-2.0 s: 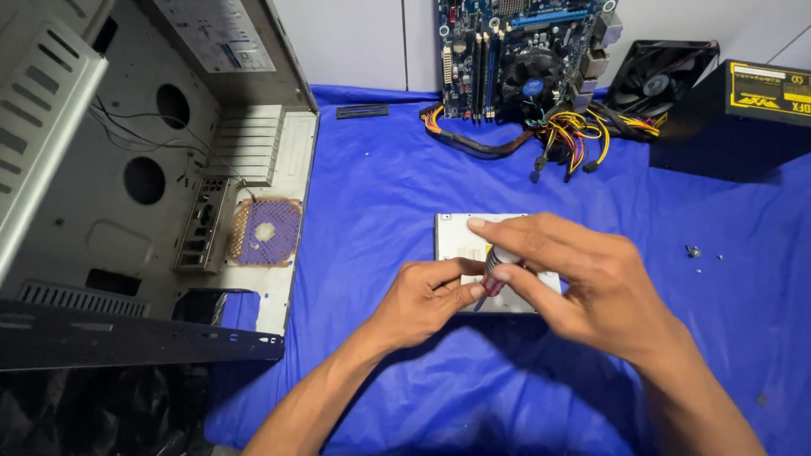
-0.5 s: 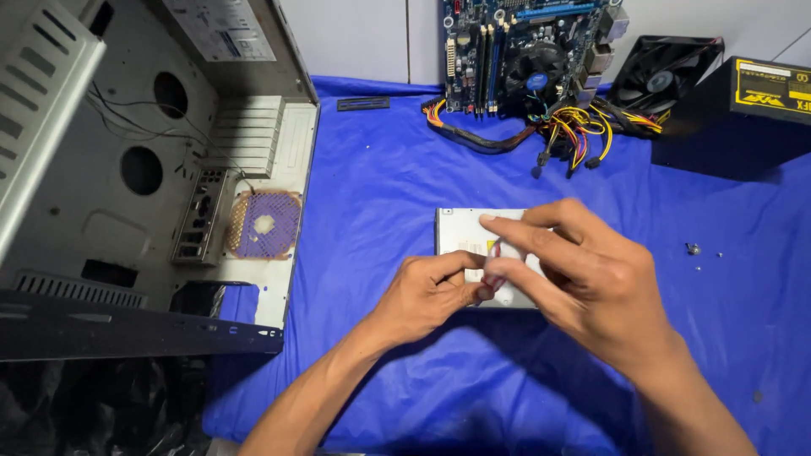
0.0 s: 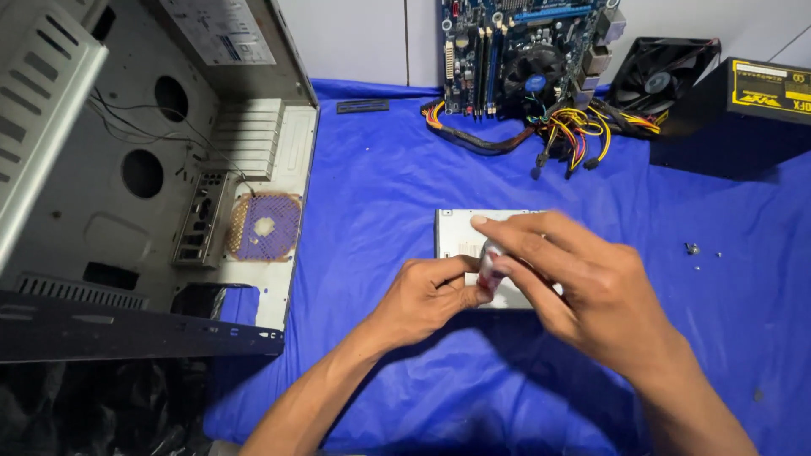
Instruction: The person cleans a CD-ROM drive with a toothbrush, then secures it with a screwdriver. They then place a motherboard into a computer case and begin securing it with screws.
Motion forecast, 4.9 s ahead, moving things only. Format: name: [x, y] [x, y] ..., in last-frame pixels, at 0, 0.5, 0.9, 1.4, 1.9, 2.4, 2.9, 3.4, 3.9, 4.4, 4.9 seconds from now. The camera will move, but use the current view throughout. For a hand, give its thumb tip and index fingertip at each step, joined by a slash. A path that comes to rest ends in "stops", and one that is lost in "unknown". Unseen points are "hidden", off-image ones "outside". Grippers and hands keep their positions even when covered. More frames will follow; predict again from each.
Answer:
red and white flag-pattern screwdriver: [490, 272] [493, 265] [489, 264] [494, 261] [498, 278] [495, 270] [505, 271] [499, 268] [498, 253] [482, 271] [495, 279]
left hand: [488, 292]/[489, 291] [490, 292]/[485, 292] [487, 291]/[460, 301] [481, 289]/[499, 275] [488, 294]/[488, 296] [490, 292]/[498, 285] [489, 293]/[502, 270] [489, 293]/[486, 291] [485, 293]/[491, 283] [487, 298]/[482, 297] [489, 295]/[499, 287]
right hand: [501, 265]/[479, 225] [505, 269]/[485, 212] [502, 268]/[490, 215] [486, 253]/[500, 213] [518, 277]/[499, 230] [496, 254]/[497, 218] [512, 250]/[511, 221] [501, 271]/[495, 201] [480, 241]/[502, 190] [507, 261]/[481, 230] [505, 281]/[491, 228]

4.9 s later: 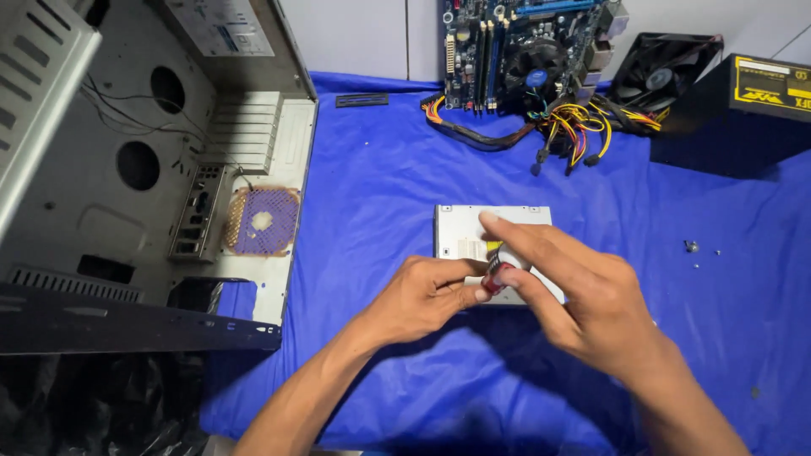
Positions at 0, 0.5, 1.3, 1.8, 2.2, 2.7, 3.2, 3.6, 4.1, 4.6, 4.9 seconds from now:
red and white flag-pattern screwdriver: [495, 275] [502, 265] [487, 260] [490, 258] [488, 259] [500, 258] [600, 286] [577, 305] [637, 294] [698, 319] [727, 297]
silver CD-ROM drive: [495, 255] [495, 255] [495, 255] [495, 255] [495, 255] [495, 255] [496, 260] [497, 261] [499, 262] [513, 260] [513, 260]
left hand: [489, 292]/[499, 283] [493, 290]/[508, 260] [487, 283]/[454, 295] [472, 285]/[474, 289] [484, 281]/[479, 291] [486, 277]/[478, 284] [441, 243]/[432, 225] [441, 239]/[434, 229] [434, 236]/[430, 213] [531, 272]/[524, 253] [521, 260]/[515, 251]
right hand: [506, 278]/[493, 223] [495, 253]/[506, 210] [497, 250]/[476, 199] [476, 244]/[479, 207] [484, 254]/[475, 220] [491, 255]/[494, 214] [577, 292]/[578, 270] [553, 304]/[557, 285] [629, 298]/[637, 288] [723, 290]/[710, 258] outside

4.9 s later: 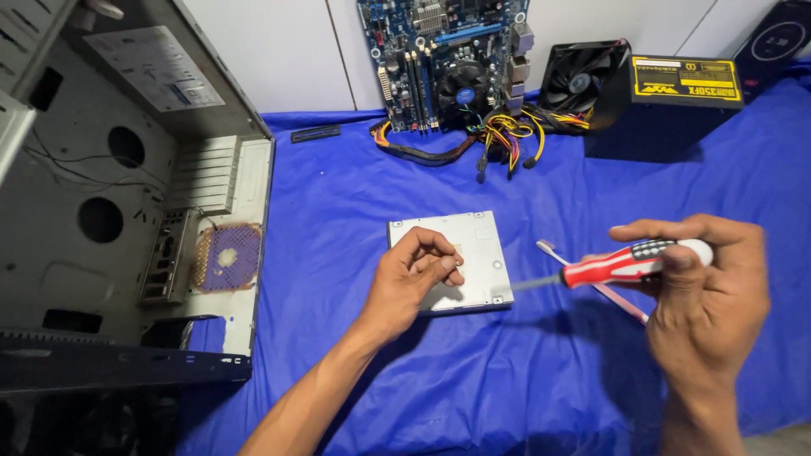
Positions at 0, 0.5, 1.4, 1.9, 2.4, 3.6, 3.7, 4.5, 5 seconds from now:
red and white flag-pattern screwdriver: [612, 267] [580, 258] [588, 258] [591, 263] [547, 278] [509, 265] [510, 263] [504, 265] [514, 266]
small metal screw: [457, 260] [469, 265] [472, 256] [487, 274] hidden hidden hidden hidden hidden
left hand: [454, 260]/[449, 253] [464, 261]/[455, 252] [466, 254]/[456, 246] [483, 277]/[483, 266] [500, 302]/[512, 297] [480, 304]/[496, 291] stops
right hand: [684, 244]/[682, 232] [654, 247]/[666, 235] [668, 262]/[690, 242] [639, 242]/[668, 231] [544, 278]/[570, 244] [506, 269]/[497, 204] [495, 275]/[492, 211] [515, 250]/[502, 197] [504, 260]/[508, 207]

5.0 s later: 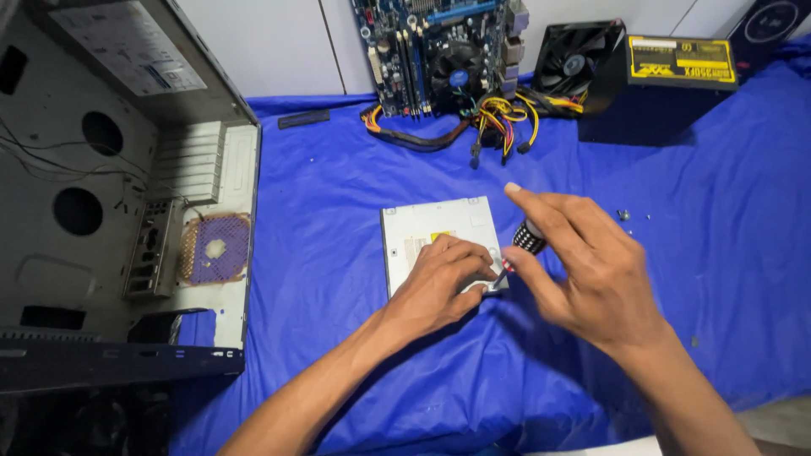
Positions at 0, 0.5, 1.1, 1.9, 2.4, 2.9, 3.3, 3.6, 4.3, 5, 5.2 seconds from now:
red and white flag-pattern screwdriver: [517, 251] [511, 253] [508, 250] [519, 256] [498, 246] [504, 251] [511, 247] stops
right hand: [507, 245]/[511, 191] [498, 248]/[497, 213] [498, 245]/[501, 191] [525, 244]/[507, 212] [477, 251]/[480, 201] [497, 251]/[499, 214] [526, 246]/[505, 204] [527, 240]/[506, 195] [508, 243]/[504, 187] [501, 256]/[492, 200] [509, 257]/[491, 185]

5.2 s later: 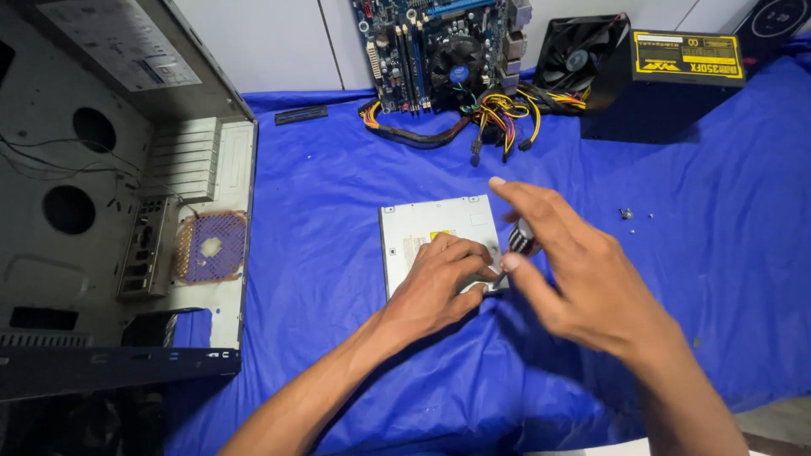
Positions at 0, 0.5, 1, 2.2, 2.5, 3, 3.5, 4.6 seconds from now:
red and white flag-pattern screwdriver: [514, 251] [510, 268] [515, 246] [512, 239] [510, 235] [517, 238] [703, 254] [685, 292]
silver CD-ROM drive: [444, 248] [444, 248] [444, 248] [444, 248] [444, 248] [444, 248] [439, 256] [441, 395]
left hand: [480, 291]/[494, 277] [477, 289]/[495, 281] [496, 292]/[506, 234] [498, 263]/[506, 254] [503, 265]/[496, 259] [492, 266]/[512, 254] [382, 267]/[376, 241] outside/[304, 408]
right hand: [510, 259]/[492, 185] [494, 256]/[499, 228] [476, 249]/[524, 235] [498, 237]/[510, 179] [506, 228]/[502, 188] [500, 221]/[511, 190] [727, 198]/[724, 165] [626, 329]/[624, 281]

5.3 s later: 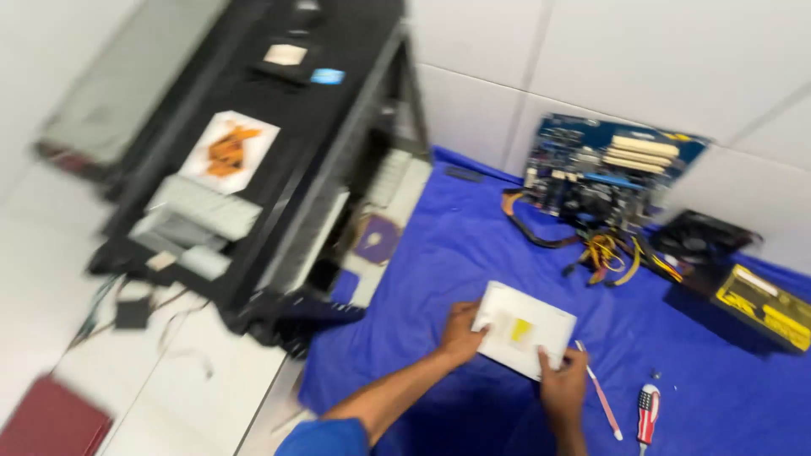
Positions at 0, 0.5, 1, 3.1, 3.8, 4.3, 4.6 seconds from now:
silver CD-ROM drive: [522, 329] [582, 338] [636, 347] [648, 347] stops
open black computer case: [285, 171] [285, 171] [261, 167] [406, 296] [411, 288] [409, 287] [404, 289]
blue motherboard: [606, 171] [606, 171] [606, 171] [606, 171] [606, 171] [510, 156] [509, 166]
left hand: [489, 328]/[492, 305] [506, 320]/[515, 294] [143, 146]/[114, 134] unknown

